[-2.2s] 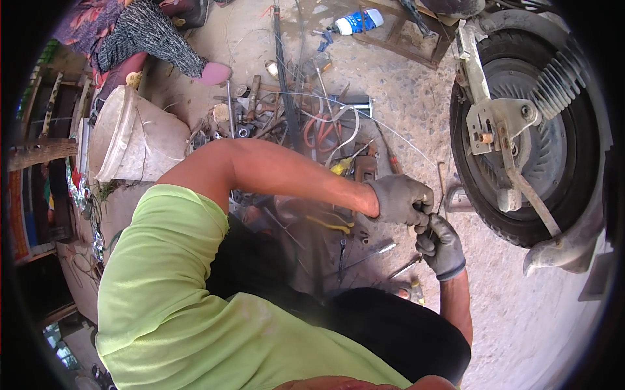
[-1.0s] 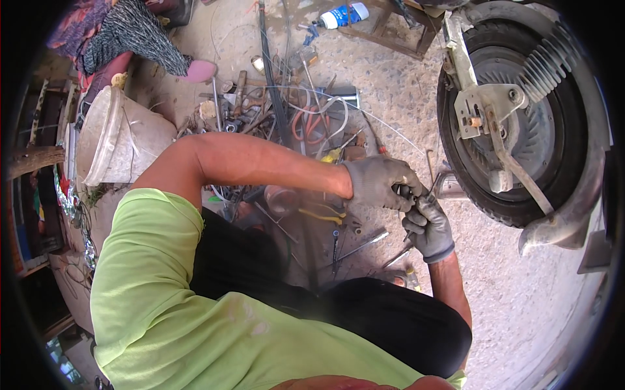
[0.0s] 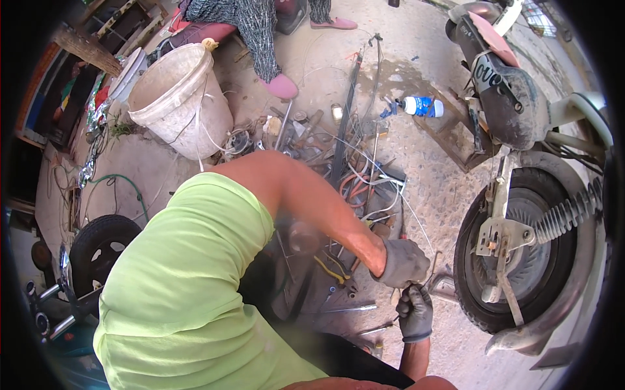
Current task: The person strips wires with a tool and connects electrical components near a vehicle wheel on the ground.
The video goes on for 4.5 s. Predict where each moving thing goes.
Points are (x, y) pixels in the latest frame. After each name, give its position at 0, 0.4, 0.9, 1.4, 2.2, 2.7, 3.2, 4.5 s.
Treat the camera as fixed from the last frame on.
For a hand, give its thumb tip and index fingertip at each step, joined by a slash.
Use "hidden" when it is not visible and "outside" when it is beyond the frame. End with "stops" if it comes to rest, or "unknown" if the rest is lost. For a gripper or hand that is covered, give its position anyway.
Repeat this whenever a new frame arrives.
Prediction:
left hand: (406, 284)/(413, 278) (404, 286)/(411, 281) (411, 284)/(420, 279) (413, 285)/(428, 281) (429, 263)/(425, 271) (429, 267)/(420, 275) (421, 270)/(412, 273) (416, 272)/(413, 277)
right hand: (413, 288)/(409, 286) (414, 288)/(410, 282) (417, 289)/(410, 274) (426, 288)/(421, 287) (433, 289)/(420, 285) (429, 289)/(426, 288) (428, 291)/(430, 286) (429, 292)/(434, 286)

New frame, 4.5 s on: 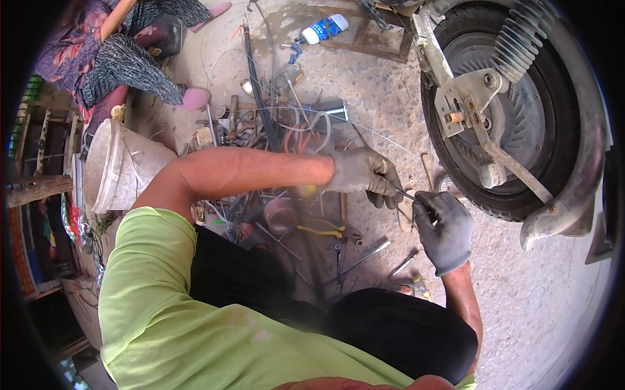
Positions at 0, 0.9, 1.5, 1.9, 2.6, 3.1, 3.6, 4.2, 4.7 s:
short black cable sleeve: (406, 195) (405, 195) (402, 195) (399, 202) (401, 207) (407, 209) (427, 207) (413, 212) (409, 215)
scooter steel brake cable: hidden hidden hidden hidden hidden hidden hidden (383, 102) (365, 61)
left hand: (394, 192)/(396, 198) (393, 192)/(394, 191) (384, 192)/(394, 186) (378, 200)/(390, 192) (389, 206)/(390, 192) (400, 208)/(399, 205) (436, 165)/(437, 159) (401, 165)/(400, 171) (392, 126)/(399, 131)
right hand: (420, 206)/(422, 197) (419, 206)/(421, 199) (415, 207)/(417, 202) (408, 212)/(404, 216) (409, 208)/(405, 205) (410, 215)/(400, 217) (432, 209)/(427, 200) (424, 211)/(421, 201) (417, 208)/(412, 201)

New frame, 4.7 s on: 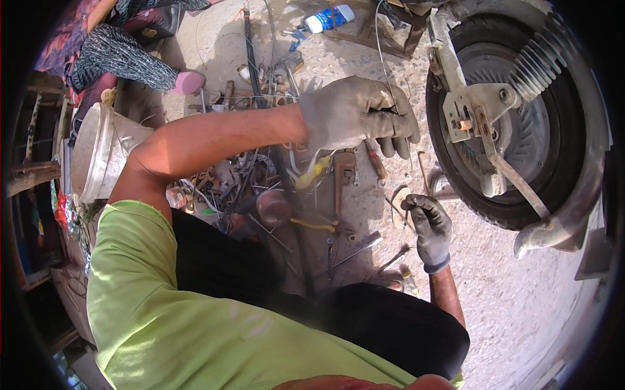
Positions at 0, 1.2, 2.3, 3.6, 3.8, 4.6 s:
short black cable sleeve: (406, 214) (407, 210) (413, 190) hidden hidden hidden
scooter steel brake cable: (382, 58) (415, 107) (421, 146) (418, 117) (421, 110) (424, 92)
left hand: (404, 129)/(409, 134) (419, 150)/(415, 152) (417, 165)/(412, 161) (424, 101)/(431, 118) (421, 85)/(428, 99) (425, 49)/(428, 59)
right hand: (415, 209)/(410, 201) (411, 204)/(399, 195) (422, 179)/(412, 168) (413, 219)/(399, 213) (412, 221)/(397, 216) (417, 223)/(401, 215)

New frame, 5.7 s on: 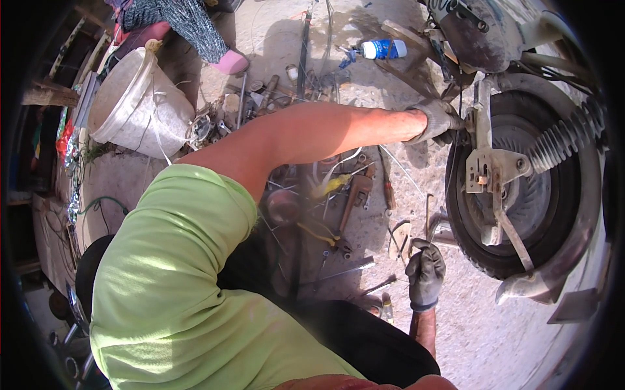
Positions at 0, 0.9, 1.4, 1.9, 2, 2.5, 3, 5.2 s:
scooter steel brake cable: (455, 146) (431, 150) (431, 150) (431, 150) (431, 150) (431, 150) (431, 150) (431, 139)
loose length of gray cable: hidden (418, 323) (418, 323) (413, 308) (417, 297) (415, 294) (421, 284) (435, 306)
left hand: (465, 127)/(463, 130) (405, 226)/(398, 233) (395, 206)/(389, 214) (391, 206)/(387, 210) (391, 204)/(387, 207) (386, 203)/(379, 208) (386, 204)/(382, 210) (399, 169)/(395, 175)
right hand: (429, 250)/(417, 243) (379, 250)/(370, 242) (385, 284)/(390, 277) (403, 300)/(416, 294) (408, 295)/(420, 288) (423, 302)/(427, 300) (432, 308)/(434, 307) (401, 296)/(403, 298)

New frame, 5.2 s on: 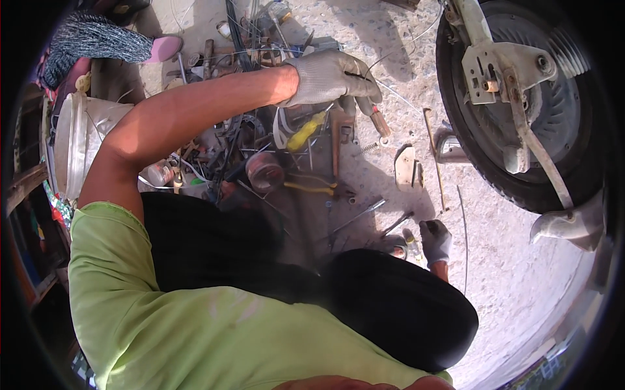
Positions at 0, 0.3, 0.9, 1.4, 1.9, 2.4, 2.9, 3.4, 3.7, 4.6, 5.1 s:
scooter steel brake cable: (405, 44) (399, 45) (406, 61) (417, 62) (428, 67) (438, 106) (441, 109) (446, 129) (457, 135) (451, 118) (450, 121)
thin curved wire: hidden hidden hidden hidden hidden hidden (183, 17) (183, 17) (188, 13) (206, 1) outside
left hand: (375, 91)/(374, 98) (367, 94)/(370, 97) (376, 104)/(374, 111) (381, 114)/(382, 126) (387, 118)/(390, 115) (207, 15)/(206, 21) (193, 34)/(190, 34) (186, 30)/(183, 33) (194, 22)/(190, 24) (206, 23)/(204, 23) (210, 13)/(210, 10)
right hand: (423, 226)/(426, 228) (417, 233)/(420, 235) (411, 211)/(410, 205) (402, 164)/(400, 140) (389, 140)/(384, 132) (383, 137)/(376, 129) (366, 141)/(364, 135) (363, 148)/(357, 144) (375, 147)/(368, 143) (361, 134)/(351, 133) (362, 148)/(355, 145)

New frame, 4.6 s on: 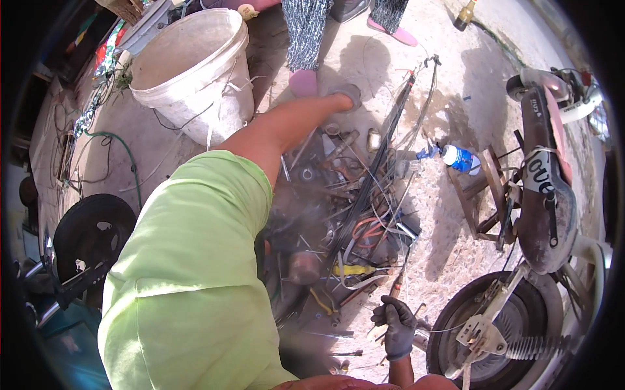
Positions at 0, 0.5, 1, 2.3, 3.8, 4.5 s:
scooter steel brake cable: (439, 331) (438, 330) (438, 335) (442, 341) (447, 322) (454, 303)
thin curved wire: (376, 86) (378, 86) (380, 103) (407, 261) (396, 299) (396, 308)
left hand: (358, 102)/(355, 98) (367, 96)/(367, 92) (361, 98)/(360, 96) (389, 323)/(408, 324) (386, 295)/(389, 295) (393, 302)/(394, 296)
right hand: (390, 308)/(384, 300) (383, 314)/(378, 307) (388, 314)/(383, 307) (404, 324)/(395, 323) (388, 325)/(379, 327) (390, 315)/(389, 310)

